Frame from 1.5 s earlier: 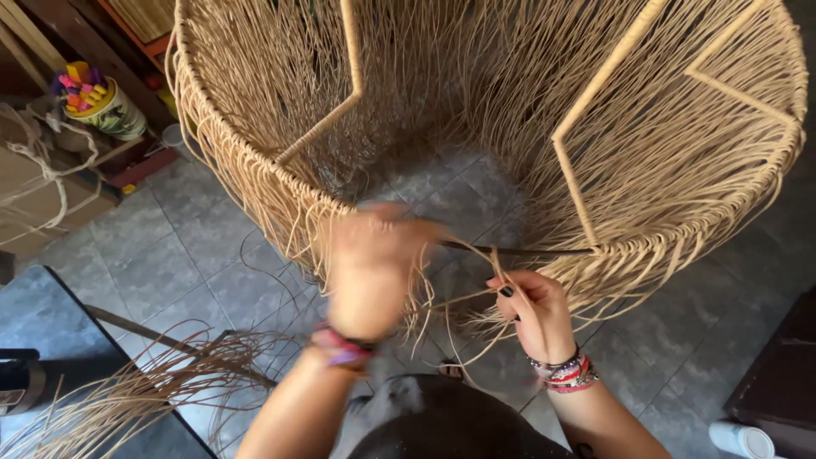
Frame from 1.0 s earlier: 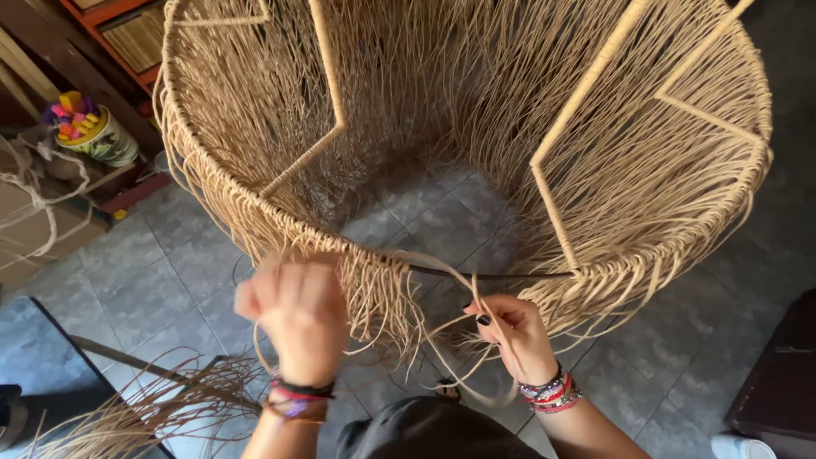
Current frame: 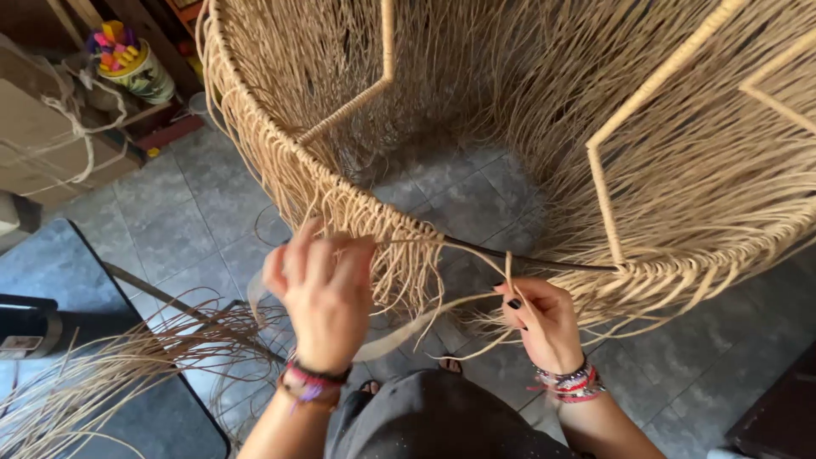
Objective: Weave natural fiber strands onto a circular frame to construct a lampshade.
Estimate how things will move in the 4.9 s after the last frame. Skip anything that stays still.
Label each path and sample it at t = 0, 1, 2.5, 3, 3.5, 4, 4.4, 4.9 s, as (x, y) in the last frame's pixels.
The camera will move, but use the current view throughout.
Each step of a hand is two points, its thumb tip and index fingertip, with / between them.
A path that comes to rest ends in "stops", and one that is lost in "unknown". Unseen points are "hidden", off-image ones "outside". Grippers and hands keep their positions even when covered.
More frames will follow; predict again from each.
tan fiber strand: (507, 270) (496, 270) (413, 182) (476, 278) (448, 281) (428, 273) hidden hidden
left hand: (367, 252)/(375, 237) (424, 277)/(428, 268) (448, 167)/(455, 223) (453, 316)/(477, 342) (420, 291)/(433, 326) (428, 332)/(470, 309) (241, 417)/(247, 397) outside
right hand: (507, 299)/(499, 289) (498, 297)/(486, 285) (486, 287)/(487, 328) (473, 328)/(457, 310) (497, 270)/(489, 260) (492, 277)/(484, 259) (296, 426)/(274, 426) outside

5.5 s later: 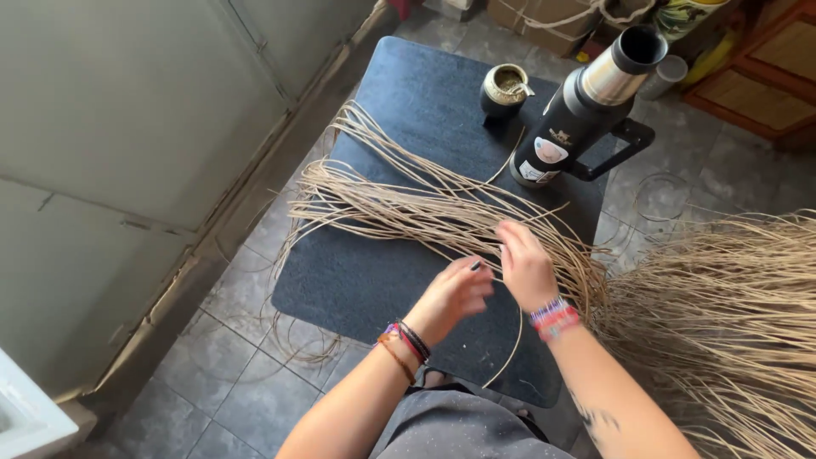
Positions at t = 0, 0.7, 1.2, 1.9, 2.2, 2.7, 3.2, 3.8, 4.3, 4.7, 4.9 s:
tan fiber strand: hidden (598, 302) (643, 378) (693, 407) (713, 421) outside outside outside outside outside outside
left hand: (473, 271)/(488, 263) (590, 338)/(591, 352) (610, 302)/(607, 323) (715, 399)/(711, 421) outside outside outside outside outside outside outside
right hand: (502, 250)/(495, 232) (635, 347)/(618, 323) (670, 429)/(656, 436) (687, 453)/(666, 448) outside outside outside outside outside outside outside

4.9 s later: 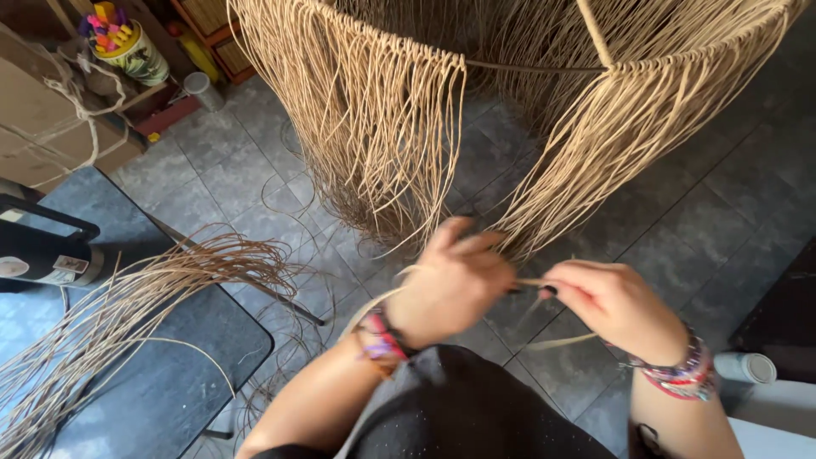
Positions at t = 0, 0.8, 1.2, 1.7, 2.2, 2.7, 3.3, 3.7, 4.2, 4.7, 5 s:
tan fiber strand: (529, 283) (516, 271) (502, 254) (496, 239) (480, 224) (489, 172) (483, 91) (501, 119) (506, 108) (490, 132) (505, 114)
left hand: (492, 285)/(496, 281) (466, 277)/(463, 250) (439, 268)/(437, 241) (437, 254)/(438, 238) (444, 222)/(449, 219) (453, 162)/(468, 158) (496, 133)/(484, 89) (510, 170)/(504, 172) (503, 84)/(501, 54) (421, 84)/(415, 99) (479, 94)/(490, 63)
right hand: (561, 289)/(555, 295) (565, 281)/(552, 278) (569, 269)/(556, 260) (561, 249)/(544, 240) (519, 235)/(497, 218) (528, 189)/(519, 182) (507, 88)/(500, 80) (513, 152)/(493, 136) (524, 126)/(517, 117) (511, 145)/(502, 153) (508, 139)/(501, 150)

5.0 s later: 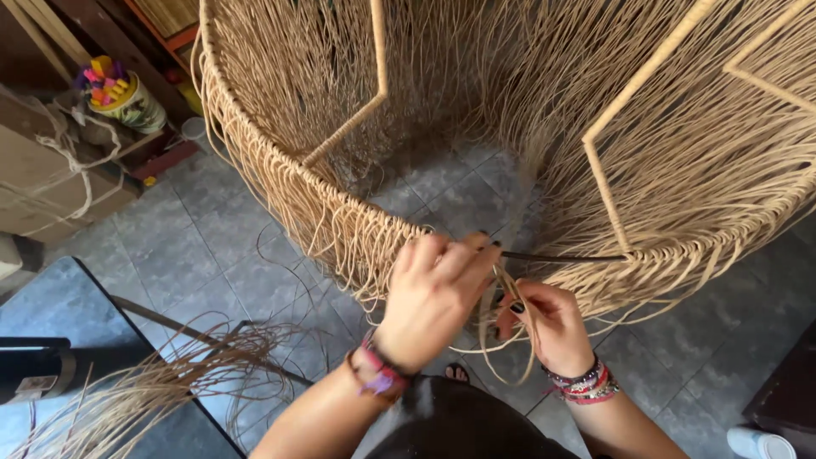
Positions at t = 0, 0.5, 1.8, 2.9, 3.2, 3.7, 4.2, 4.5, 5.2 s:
tan fiber strand: (507, 287) (504, 300) (496, 282) (475, 303) (496, 271) (480, 272) (483, 272) (483, 275) (474, 283)
left hand: (479, 276)/(492, 246) (473, 276)/(492, 255) (380, 286)/(401, 269) (495, 286)/(502, 253) (479, 239)/(490, 241) (463, 192)/(467, 238) (443, 166)/(452, 214) (443, 219)/(462, 254) (443, 305)/(443, 339)
right hand: (511, 304)/(503, 311) (505, 309)/(493, 304) (500, 311)/(490, 297) (512, 299)/(493, 287) (510, 300)/(508, 294) (488, 289)/(490, 325) (486, 300)/(494, 338) (486, 302)/(487, 334) (505, 263)/(503, 257)

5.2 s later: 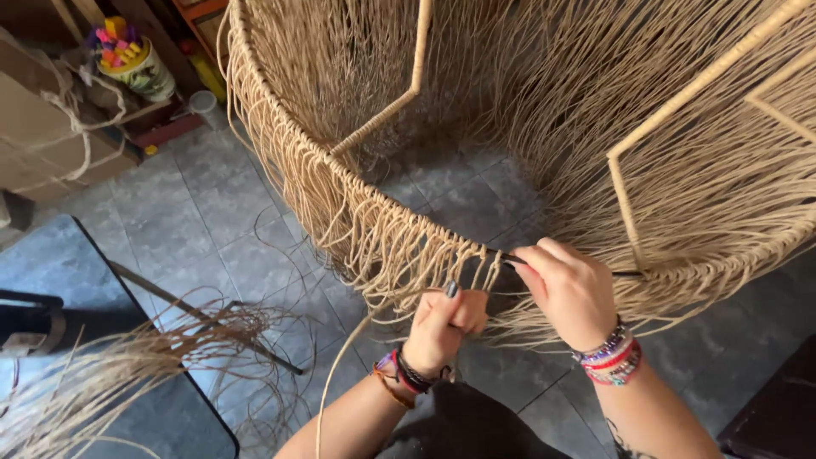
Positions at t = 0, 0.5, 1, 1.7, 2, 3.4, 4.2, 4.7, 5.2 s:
tan fiber strand: (487, 278) (468, 288) (448, 307) hidden hidden hidden hidden hidden hidden
tan fiber strand: hidden hidden hidden hidden hidden (92, 452) (187, 410) (337, 407) (413, 422)
left hand: (455, 296)/(449, 332) (473, 317)/(491, 314) (357, 363)/(379, 332) outside outside outside/(105, 435) (189, 457)/outside (301, 434)/(327, 409) (388, 428)/(426, 434)
right hand: (516, 263)/(514, 256) (512, 254)/(511, 247) (425, 347)/(394, 336) outside (110, 421)/(76, 402) (161, 430)/(143, 431) (274, 438)/(244, 408) (371, 401)/(363, 414) (453, 442)/(435, 437)

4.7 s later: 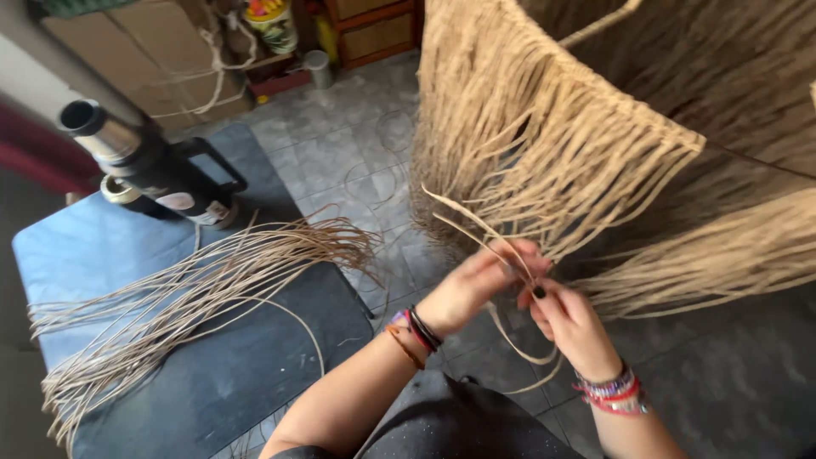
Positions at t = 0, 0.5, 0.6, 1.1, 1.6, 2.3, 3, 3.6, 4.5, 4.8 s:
tan fiber strand: (525, 278) (601, 298) (619, 291) (658, 310) (634, 288) (641, 285) (658, 317) (651, 315) (628, 296) (619, 263)
left hand: (521, 276)/(538, 264) (609, 278)/(633, 295) (633, 297)/(641, 329) (624, 318)/(654, 323) (641, 241)/(662, 260) (629, 223)/(646, 246) (655, 311)/(691, 281) (644, 321)/(631, 310) (631, 289)/(620, 272) (561, 234)/(558, 223)
right hand: (540, 289)/(527, 301) (622, 330)/(598, 328) (650, 335)/(619, 320) (666, 294)/(645, 291) (643, 318)/(617, 321) (662, 313)/(636, 326) (663, 323)/(650, 318) (658, 325)/(663, 335) (642, 309)/(624, 292) (688, 311)/(671, 294)

